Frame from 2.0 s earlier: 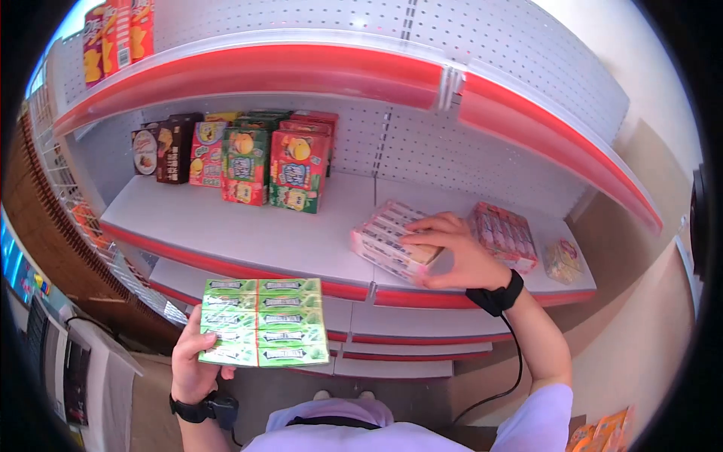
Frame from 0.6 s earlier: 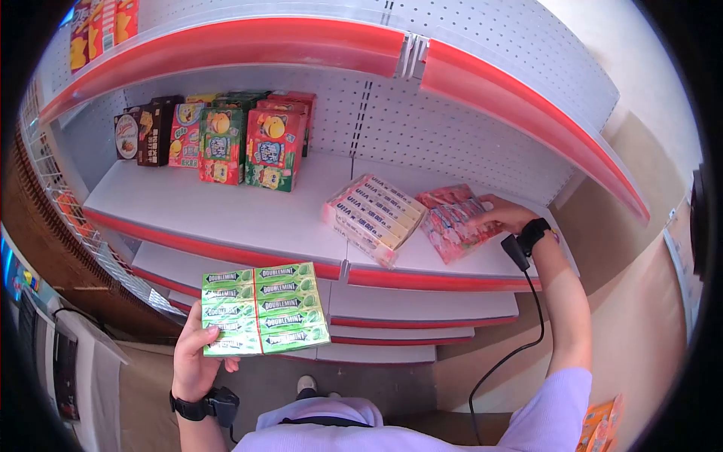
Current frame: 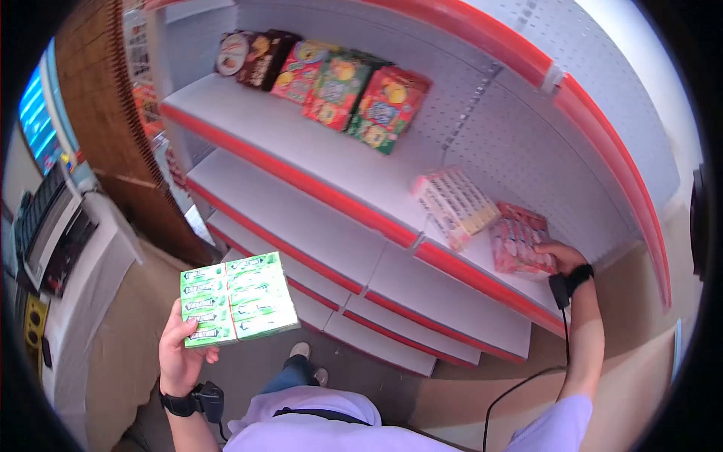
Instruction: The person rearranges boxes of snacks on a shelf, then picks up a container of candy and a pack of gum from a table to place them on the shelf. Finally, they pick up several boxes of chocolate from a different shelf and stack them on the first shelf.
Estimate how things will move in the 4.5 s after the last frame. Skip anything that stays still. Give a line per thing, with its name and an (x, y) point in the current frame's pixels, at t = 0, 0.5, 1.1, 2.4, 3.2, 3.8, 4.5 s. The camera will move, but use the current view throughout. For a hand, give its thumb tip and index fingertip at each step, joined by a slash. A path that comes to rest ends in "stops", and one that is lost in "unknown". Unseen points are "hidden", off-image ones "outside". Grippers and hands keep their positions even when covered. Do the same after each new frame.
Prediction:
green Doublemint gum pack: (236, 299) (157, 302) (101, 282) (131, 301) (119, 296) (136, 295) (116, 275)
pale pink and white candy box: (454, 207) (454, 207) (454, 207) (454, 207) (454, 207) (433, 218) (173, 257)
red-pink candy multipack: (521, 240) (569, 264) (217, 214) (248, 134) hidden hidden hidden
left hand: (192, 318)/(198, 300) (129, 324)/(134, 313) (84, 299)/(87, 295) (112, 311)/(117, 314) (96, 307)/(102, 297) (105, 299)/(116, 286) (92, 287)/(98, 278)
right hand: (537, 247)/(530, 247) (578, 296)/(588, 275) (247, 223)/(253, 215) (258, 139)/(274, 135) (258, 280)/(268, 255) (454, 210)/(469, 228) (210, 272)/(254, 227)

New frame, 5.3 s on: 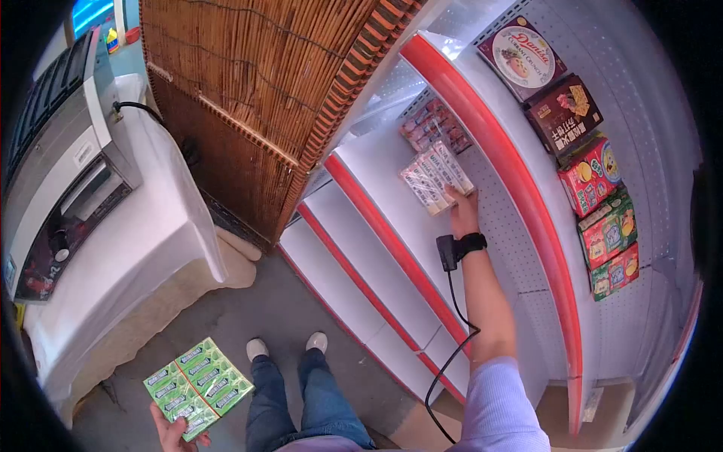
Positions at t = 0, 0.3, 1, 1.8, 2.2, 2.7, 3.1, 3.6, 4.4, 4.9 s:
green Doublemint gum pack: (198, 388) (217, 371) (229, 367) (329, 404) (419, 426) (413, 440) (312, 402) (206, 399) (393, 179) (392, 172)
pale pink and white candy box: (437, 177) (444, 187) (472, 188) hidden hidden hidden (464, 196) stops
clear container of colorful candy: (592, 411) (592, 411) (592, 411) (592, 411) (598, 407) (603, 407) (524, 438) (443, 215) (444, 241) (444, 240)
left hand: (181, 420)/(167, 394) (191, 398)/(179, 376) (205, 393)/(193, 371) outside/(276, 409) outside/(396, 435) outside (252, 442)/(238, 411) (177, 431)/(162, 400) (390, 158)/(383, 137) (391, 221)/(402, 183)
right hand: (447, 187)/(460, 179) (456, 202)/(464, 191) (482, 198)/(481, 192) (600, 437)/(600, 430) (601, 412)/(603, 418) (603, 410)/(606, 408) outside/(538, 430) (433, 233)/(466, 223) (457, 299)/(466, 289) (451, 252)/(453, 252)

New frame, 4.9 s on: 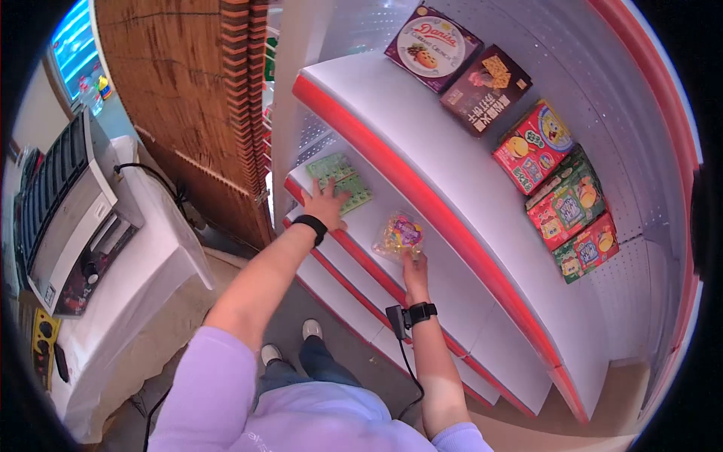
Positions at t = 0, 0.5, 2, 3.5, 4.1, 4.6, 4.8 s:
clear container of colorful candy: (400, 237) (395, 225) (399, 222) (397, 223) (394, 223) (394, 218) (393, 216)
left hand: (343, 227)/(350, 192) (354, 210)/(356, 185) (373, 230)/(371, 218) (344, 229)/(343, 199) (274, 335)/(260, 310) (227, 379)/(213, 359) (225, 385)/(212, 368)
right hand: (403, 249)/(413, 248) (393, 235)/(409, 243) (398, 246)/(418, 219) (392, 249)/(413, 225) (395, 242)/(412, 224) (416, 219)/(402, 231) (416, 215)/(400, 229)

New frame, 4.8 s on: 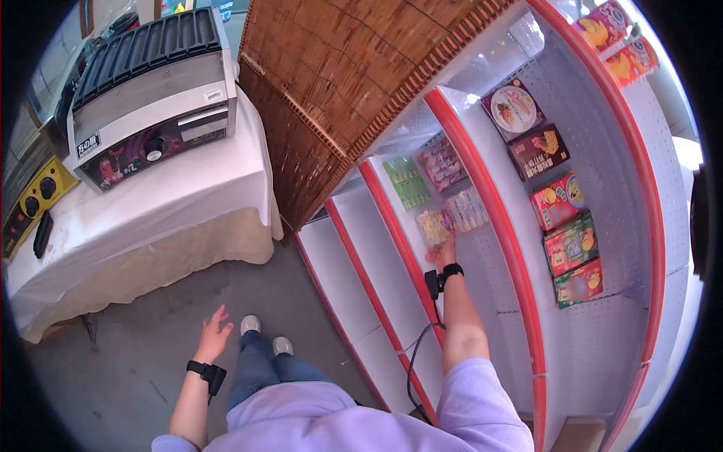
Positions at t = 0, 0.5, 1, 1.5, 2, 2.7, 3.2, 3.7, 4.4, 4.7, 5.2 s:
clear container of colorful candy: (435, 225) (437, 228) (436, 228) (435, 242) stops
left hand: (231, 327)/(222, 305) (247, 350)/(239, 333) (236, 384)/(228, 371) (209, 444)/(200, 432) outside unknown
right hand: (454, 229)/(434, 239) (453, 234)/(450, 237) (452, 237)/(448, 237) (427, 291)/(442, 284) (251, 404)/(246, 389) unknown

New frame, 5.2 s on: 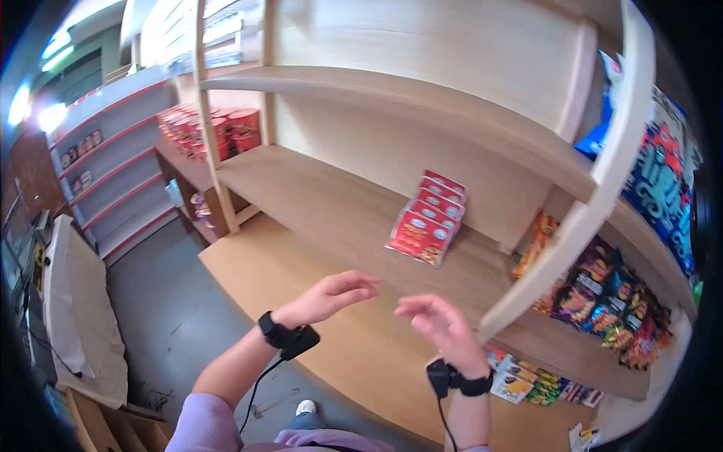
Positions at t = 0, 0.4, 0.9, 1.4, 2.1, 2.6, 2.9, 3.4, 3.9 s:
stack of red snack pouches: (427, 219) (427, 219) (431, 220) (431, 223) (381, 221) (162, 335) (126, 310) (112, 242) (81, 227)
left hand: (366, 294)/(379, 281) (358, 238)/(363, 225) (429, 209)/(425, 200) (434, 199)/(439, 199) (356, 230)/(373, 199) (150, 344)/(152, 327) (117, 314)/(123, 307) (105, 246)/(111, 245) (79, 230)/(81, 230)
right hand: (412, 324)/(403, 307) (438, 218)/(440, 211) (426, 236)/(438, 231) (429, 237)/(437, 228) (398, 223)/(401, 215) (172, 333)/(176, 330) (134, 311)/(137, 309) (115, 240)/(118, 240) (84, 221)/(86, 224)

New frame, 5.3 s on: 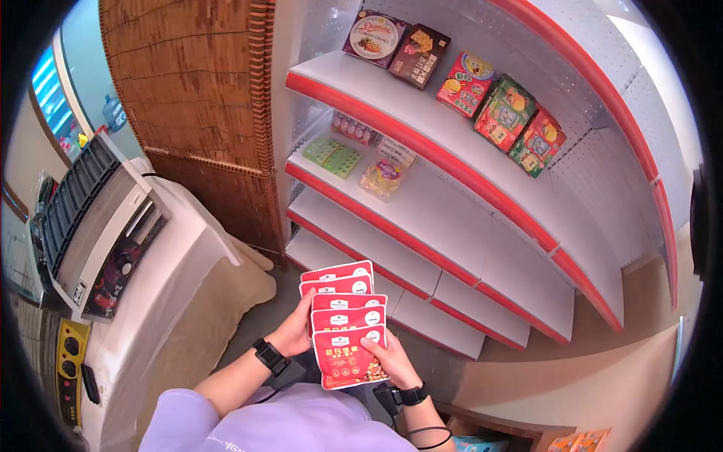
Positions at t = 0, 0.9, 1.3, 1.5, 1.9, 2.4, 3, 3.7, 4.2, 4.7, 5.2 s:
stack of red snack pouches: (346, 325) (407, 262) (413, 267) (430, 247) (429, 180) (424, 175) (423, 177) stops
left hand: (312, 289)/(339, 295) (403, 274)/(394, 255) (411, 280)/(402, 258) (427, 256)/(414, 233) (424, 237)/(417, 207) (422, 217)/(423, 201) (424, 211)/(423, 198) (424, 216)/(421, 200) (422, 216)/(421, 201) (388, 282)/(391, 263) (317, 343)/(322, 333)
right hand: (363, 340)/(363, 328) (418, 272)/(421, 261) (425, 274)/(419, 260) (443, 253)/(443, 239) (441, 182)/(450, 172) (433, 181)/(443, 169) (450, 164)/(446, 162) (452, 162)/(448, 157) (451, 161)/(445, 162) (469, 185)/(464, 187) (495, 311)/(492, 308)

